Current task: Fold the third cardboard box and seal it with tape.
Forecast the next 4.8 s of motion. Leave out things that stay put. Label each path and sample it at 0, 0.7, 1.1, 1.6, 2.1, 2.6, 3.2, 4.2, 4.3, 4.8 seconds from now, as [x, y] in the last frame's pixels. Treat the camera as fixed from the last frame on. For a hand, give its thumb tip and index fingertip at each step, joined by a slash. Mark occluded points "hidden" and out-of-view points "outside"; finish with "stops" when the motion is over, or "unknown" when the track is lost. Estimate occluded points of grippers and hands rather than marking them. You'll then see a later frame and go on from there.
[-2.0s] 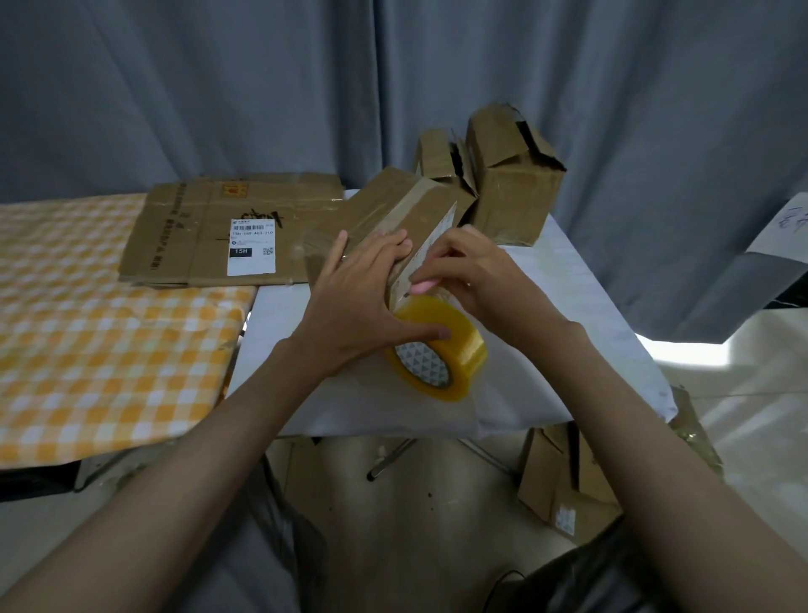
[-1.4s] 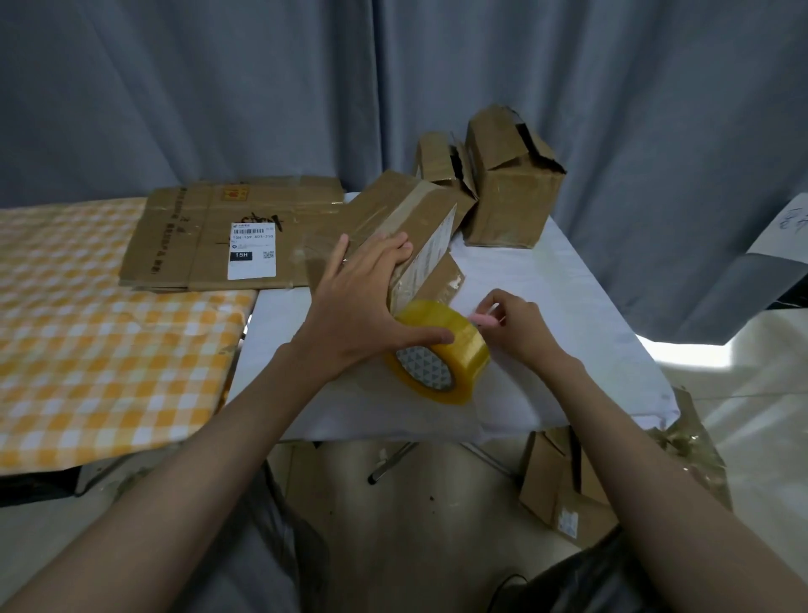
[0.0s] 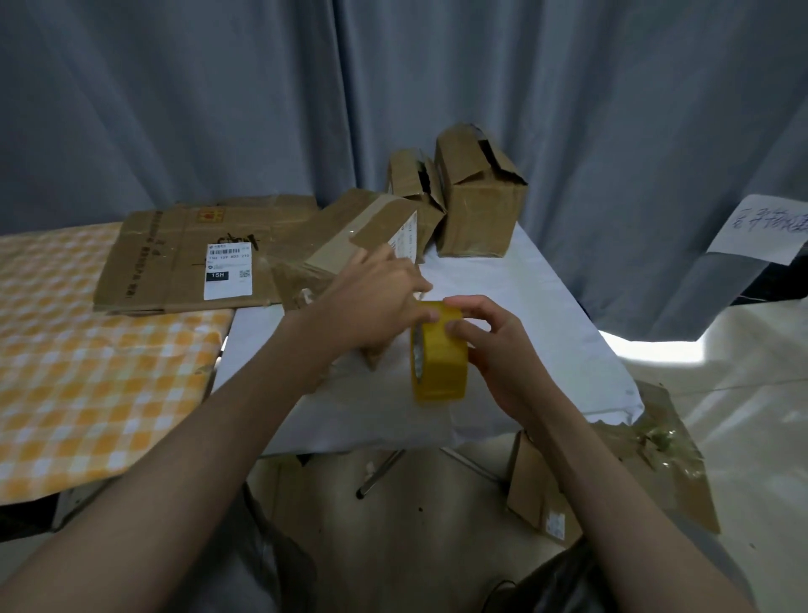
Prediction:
left hand: [441, 302]/[438, 275] [449, 312]/[441, 294] [444, 310]/[433, 293] [441, 307]/[445, 289] [445, 314]/[434, 300] [447, 317]/[432, 310] [471, 307]/[462, 293] [445, 315]/[434, 314] [442, 312]/[431, 311] [454, 315]/[439, 305]
right hand: [448, 324]/[443, 303] [440, 334]/[464, 289] [443, 348]/[453, 304] [442, 347]/[457, 306] [443, 350]/[454, 306] [449, 353]/[454, 309] [434, 344]/[448, 303] [428, 371]/[437, 304] [427, 369]/[437, 304] [425, 365]/[436, 303]

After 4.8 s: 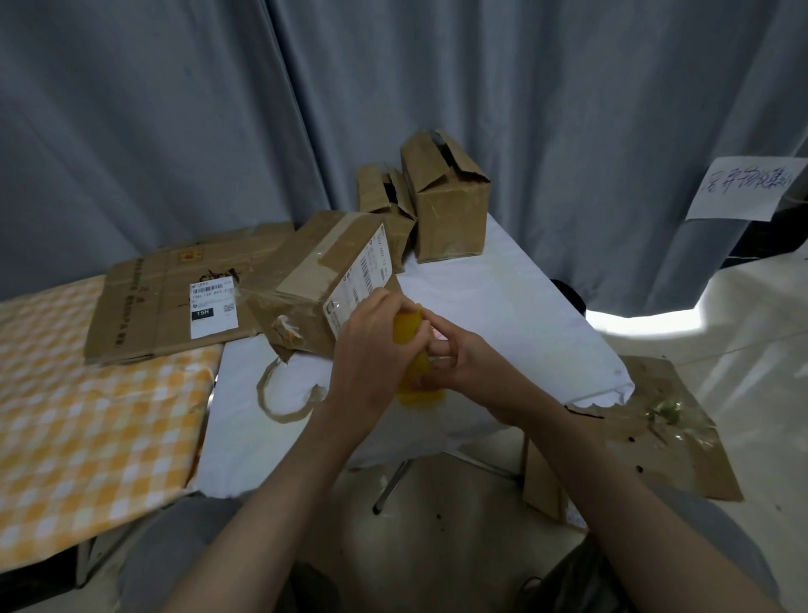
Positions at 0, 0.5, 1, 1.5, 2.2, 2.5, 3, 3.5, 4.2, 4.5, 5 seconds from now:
yellow packing tape roll: [417, 359] [418, 360] [424, 361] [403, 368] [412, 365] [417, 363] [445, 335] [471, 323] [500, 325] stops
left hand: [427, 320]/[412, 312] [418, 320]/[407, 318] [424, 313]/[423, 310] [396, 324]/[395, 325] [395, 348]/[386, 335] [375, 317]/[372, 318] [412, 284]/[405, 279] [442, 280]/[446, 262] [335, 246]/[346, 243] [288, 273]/[297, 269] [315, 288]/[324, 267]
right hand: [406, 374]/[411, 311] [409, 375]/[412, 309] [423, 378]/[421, 313] [418, 394]/[409, 317] [424, 382]/[406, 324] [422, 345]/[408, 307] [447, 323]/[445, 316] [479, 309]/[481, 298] [485, 354]/[473, 320] [360, 287]/[345, 276] [354, 294]/[362, 283]

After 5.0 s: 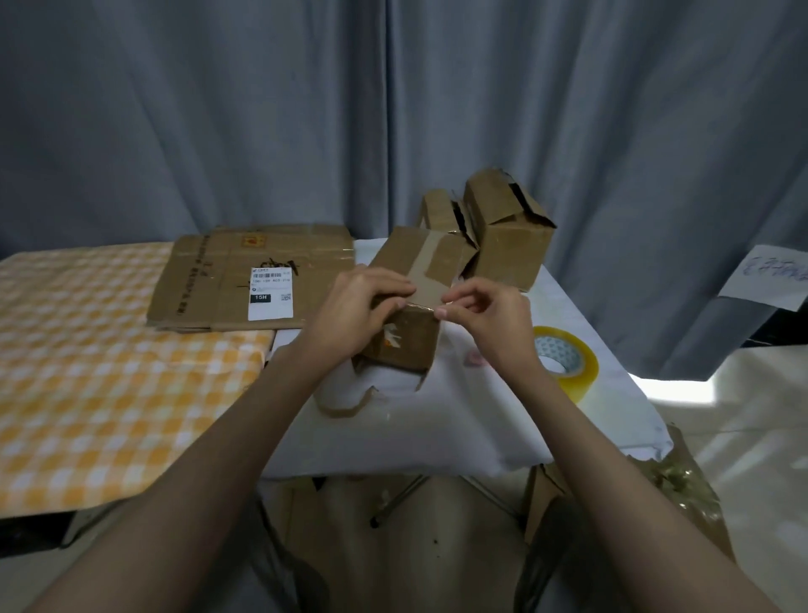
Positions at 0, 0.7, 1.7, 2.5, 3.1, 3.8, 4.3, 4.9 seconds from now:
small cardboard box with white label: [410, 293] [404, 305] [396, 308] [394, 308] [398, 303] [389, 310] [394, 311] [415, 270]
left hand: [403, 296]/[414, 279] [420, 324]/[410, 303] [362, 321]/[363, 288] [346, 306]/[358, 302] [411, 312]/[407, 292] [428, 247]/[415, 226] [416, 232]/[403, 234] [401, 221]/[372, 194]
right hand: [438, 309]/[446, 300] [437, 316]/[446, 316] [438, 312]/[446, 308] [441, 313]/[448, 297] [440, 307]/[451, 322] [437, 316]/[440, 317] [435, 318]/[440, 315] [465, 249]/[461, 247]

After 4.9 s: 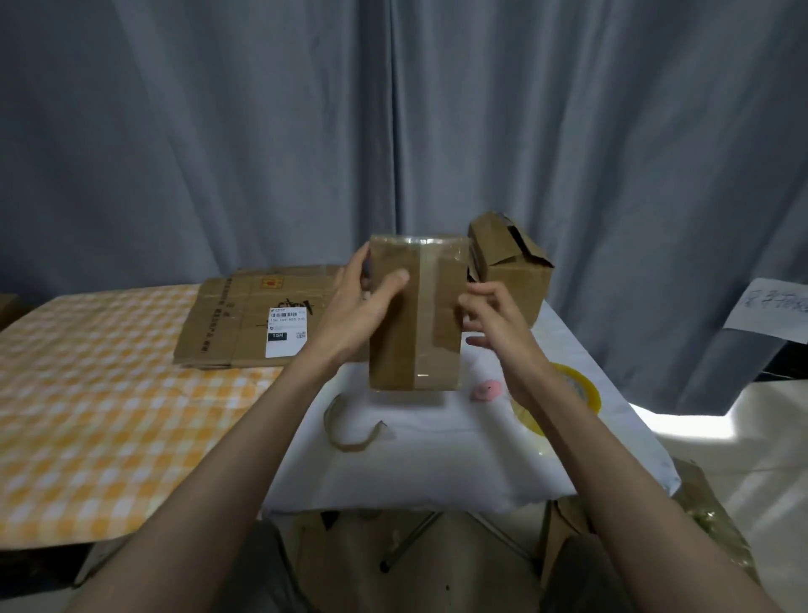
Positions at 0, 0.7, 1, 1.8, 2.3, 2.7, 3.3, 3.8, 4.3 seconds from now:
small cardboard box with white label: [418, 313] [418, 368] [420, 368] [419, 365] [409, 369] [415, 369] [388, 288] [402, 300] [404, 297]
left hand: [406, 269]/[381, 245] [406, 367]/[379, 330] [404, 343]/[399, 317] [401, 358]/[393, 274] [397, 359]/[395, 305] [400, 338]/[396, 329] [376, 269]/[370, 268] [392, 307]/[382, 273] [334, 328]/[323, 312]
right hand: [465, 292]/[461, 290] [465, 397]/[458, 360] [454, 332]/[460, 324] [493, 349]/[484, 360] [431, 352]/[435, 337] [429, 361]/[442, 338] [407, 274]/[415, 265] [424, 308]/[419, 282] [418, 305]/[414, 305]

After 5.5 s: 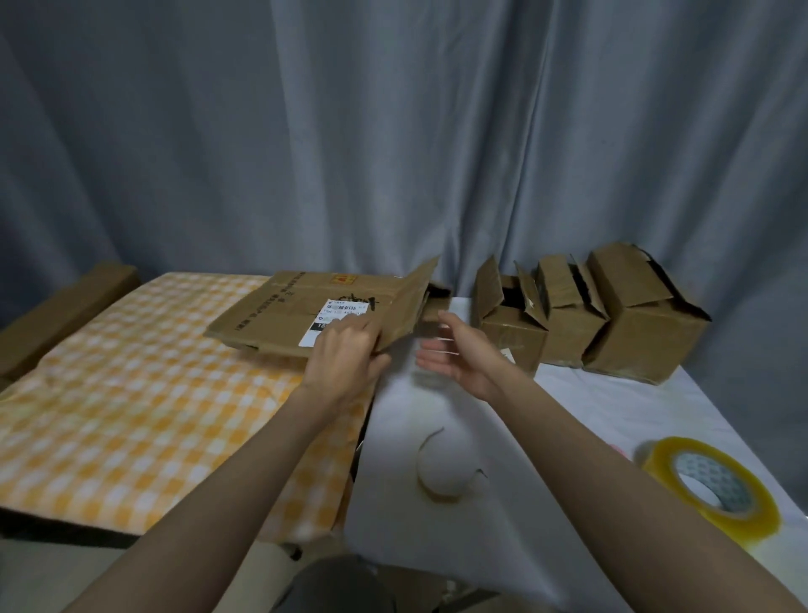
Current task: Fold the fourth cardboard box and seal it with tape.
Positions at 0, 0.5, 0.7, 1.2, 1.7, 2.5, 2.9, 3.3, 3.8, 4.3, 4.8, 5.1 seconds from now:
large printed cardboard box: [326, 311] [340, 337] [340, 337] [342, 344] [471, 253] [628, 418] [636, 416] [620, 427] [595, 420] [631, 460] [577, 433] [546, 420]
left hand: [378, 356]/[367, 344] [427, 360]/[382, 363] [418, 318]/[389, 329] [354, 309]/[344, 330] [467, 183]/[469, 249] [608, 267]/[532, 239] [561, 293]/[561, 241] [537, 349]/[539, 338] [595, 354]/[597, 347] [753, 367]/[768, 360] [545, 189]/[505, 183] [422, 269]/[402, 258]
right hand: [434, 316]/[428, 330] [414, 298]/[395, 321] [407, 312]/[394, 322] [395, 371]/[382, 359] [574, 218]/[570, 212] outside/[798, 307] outside outside [805, 274]/[772, 300] outside/[749, 320] [786, 395]/[795, 367] [807, 365]/outside

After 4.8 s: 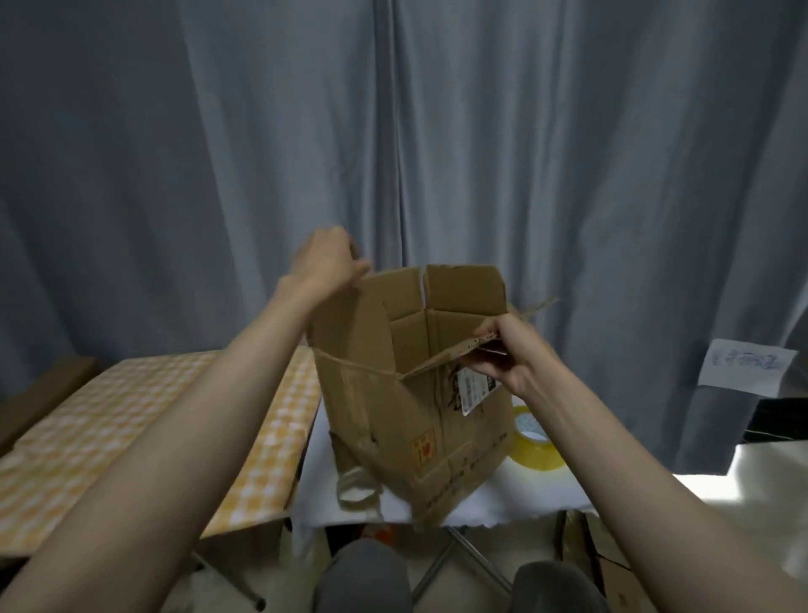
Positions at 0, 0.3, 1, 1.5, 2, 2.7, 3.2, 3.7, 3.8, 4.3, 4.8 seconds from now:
large printed cardboard box: [410, 386] [396, 383] [394, 373] [392, 375] [403, 375] [412, 373] [413, 378] [404, 375] [404, 376] [410, 377] [416, 378]
left hand: [367, 264]/[352, 263] [318, 311]/[304, 306] [343, 299]/[345, 294] [365, 336]/[357, 286] [387, 348]/[382, 329] [414, 305]/[387, 252] [430, 343]/[400, 315] [425, 338]/[394, 321] [416, 343]/[385, 334] [396, 293]/[378, 282] [420, 353]/[409, 322]
right hand: [476, 339]/[475, 326] [484, 326]/[485, 315] [477, 314]/[504, 308] [478, 310]/[501, 298] [451, 310]/[461, 326] [444, 349]/[453, 357] [461, 339]/[463, 328] [419, 323]/[423, 298] [416, 337]/[416, 318] [427, 343]/[421, 328] [435, 341]/[438, 324]

